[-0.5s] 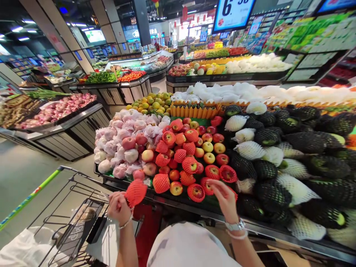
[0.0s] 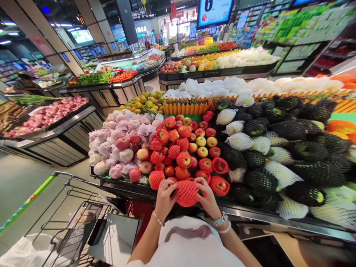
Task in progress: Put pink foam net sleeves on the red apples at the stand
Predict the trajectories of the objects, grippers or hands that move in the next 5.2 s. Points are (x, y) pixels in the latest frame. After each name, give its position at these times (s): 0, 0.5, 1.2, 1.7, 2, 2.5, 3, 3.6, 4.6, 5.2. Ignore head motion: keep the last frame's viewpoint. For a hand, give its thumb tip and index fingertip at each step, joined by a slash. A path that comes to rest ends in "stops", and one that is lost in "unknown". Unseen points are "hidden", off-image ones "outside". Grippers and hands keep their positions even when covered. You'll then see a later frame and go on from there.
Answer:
pink foam net sleeve: (187, 193) (187, 193) (191, 193) (222, 188) (232, 189) (230, 176) (199, 179) (193, 182) (187, 182) (184, 180)
red apple: (215, 152) (215, 152) (215, 152) (215, 152) (216, 149) (207, 146) (186, 168) (184, 177) (189, 181) (187, 178)
left hand: (176, 188)/(180, 186) (174, 196)/(179, 192) (186, 198)/(185, 189) (210, 153)/(215, 147) (213, 155)/(219, 147) (211, 150)/(206, 141) (185, 171)/(185, 164) (187, 183)/(186, 173) (178, 176)/(189, 184) (176, 179)/(187, 184)
right hand: (192, 191)/(190, 191) (191, 201)/(188, 184) (189, 202)/(186, 188) (220, 197)/(220, 184) (233, 197)/(233, 186) (226, 181)/(229, 170) (202, 186)/(197, 174) (196, 190)/(190, 179) (197, 185)/(191, 176) (191, 187)/(188, 178)

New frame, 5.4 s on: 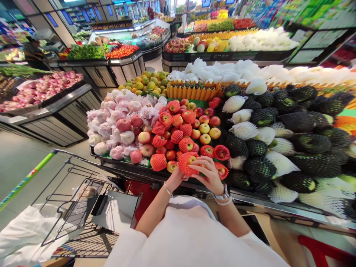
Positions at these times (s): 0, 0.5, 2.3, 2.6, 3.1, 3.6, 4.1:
pink foam net sleeve: (187, 164) (190, 167) (193, 159) (190, 161) (190, 167) (192, 175) (195, 167)
red apple: (190, 162) (191, 167) (193, 160) (190, 161) (191, 164) (192, 171) (194, 165)
left hand: (181, 162)/(191, 166) (189, 164)/(194, 168) (189, 166)/(182, 159) (191, 168)/(186, 154) (172, 156)/(178, 149) unknown
right hand: (193, 173)/(188, 166) (195, 170)/(192, 156) (203, 158)/(193, 152) (198, 157)/(188, 153) (186, 176)/(195, 155) (202, 171)/(193, 163) (210, 167)/(203, 151)

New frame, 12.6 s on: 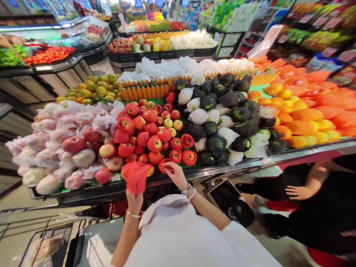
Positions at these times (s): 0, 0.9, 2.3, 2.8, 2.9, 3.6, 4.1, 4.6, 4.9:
pink foam net sleeve: (135, 177) (126, 185) hidden (159, 164) (157, 164) (151, 163) (150, 163) (154, 168) (150, 168)
red-yellow apple: (150, 170) (148, 168) (166, 162) (161, 166) (159, 165) (152, 164) (148, 166) (152, 171) (148, 172)
left hand: (138, 184)/(141, 182) (125, 190)/(127, 191) unknown
right hand: (164, 169)/(161, 166) (147, 176)/(149, 162) (169, 166)/(163, 154) (170, 164)/(162, 156) (168, 163)/(162, 156) (158, 162)/(153, 156) (156, 167)/(151, 158) (157, 171)/(155, 160) (166, 163)/(162, 157)

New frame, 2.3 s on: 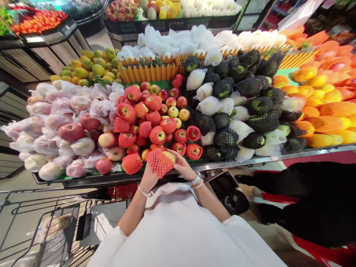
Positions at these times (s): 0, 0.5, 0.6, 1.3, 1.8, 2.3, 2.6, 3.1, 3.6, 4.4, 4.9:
pink foam net sleeve: hidden (162, 162) (160, 160) (154, 160) (152, 161) (156, 166) (152, 166) (163, 170) (161, 166) (164, 171) (163, 179)
red-yellow apple: (169, 158) (164, 161) (162, 160) (153, 161) (148, 163) (153, 169) (149, 171) (159, 172) (161, 166) (164, 172) (163, 180)
right hand: (174, 165)/(166, 149) (174, 162)/(166, 151) (172, 161)/(166, 151) (161, 160)/(156, 152) (159, 167)/(154, 154) (160, 171)/(157, 157) (170, 163)/(165, 155) (159, 183)/(153, 159) (156, 178)/(163, 150) (184, 160)/(166, 150) (183, 166)/(162, 154)

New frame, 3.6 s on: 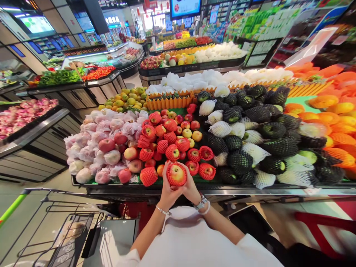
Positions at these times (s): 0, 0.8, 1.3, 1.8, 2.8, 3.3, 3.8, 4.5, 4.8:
pink foam net sleeve: (176, 175) (179, 180) (178, 185) (187, 179) (170, 174) (171, 181) (165, 180) (160, 167) (157, 165)
red-yellow apple: (176, 174) (179, 180) (178, 185) (188, 179) (168, 174) (171, 180) (165, 180) (159, 166) (156, 164)
left hand: (182, 185)/(164, 162) (189, 191)/(171, 167) (188, 194)/(172, 175) (179, 194)/(181, 167) (156, 172)/(162, 165) (162, 175)/(169, 171) (156, 176)/(161, 172) (117, 181)/(125, 169) (78, 248)/(85, 233)
right hand: (172, 185)/(179, 163) (197, 171)/(182, 162) (196, 175)/(178, 164) (196, 173)/(185, 167) (185, 173)/(175, 162) (176, 177)/(169, 171) (169, 174)/(161, 169) (157, 175)/(161, 159) (155, 170)/(159, 156)

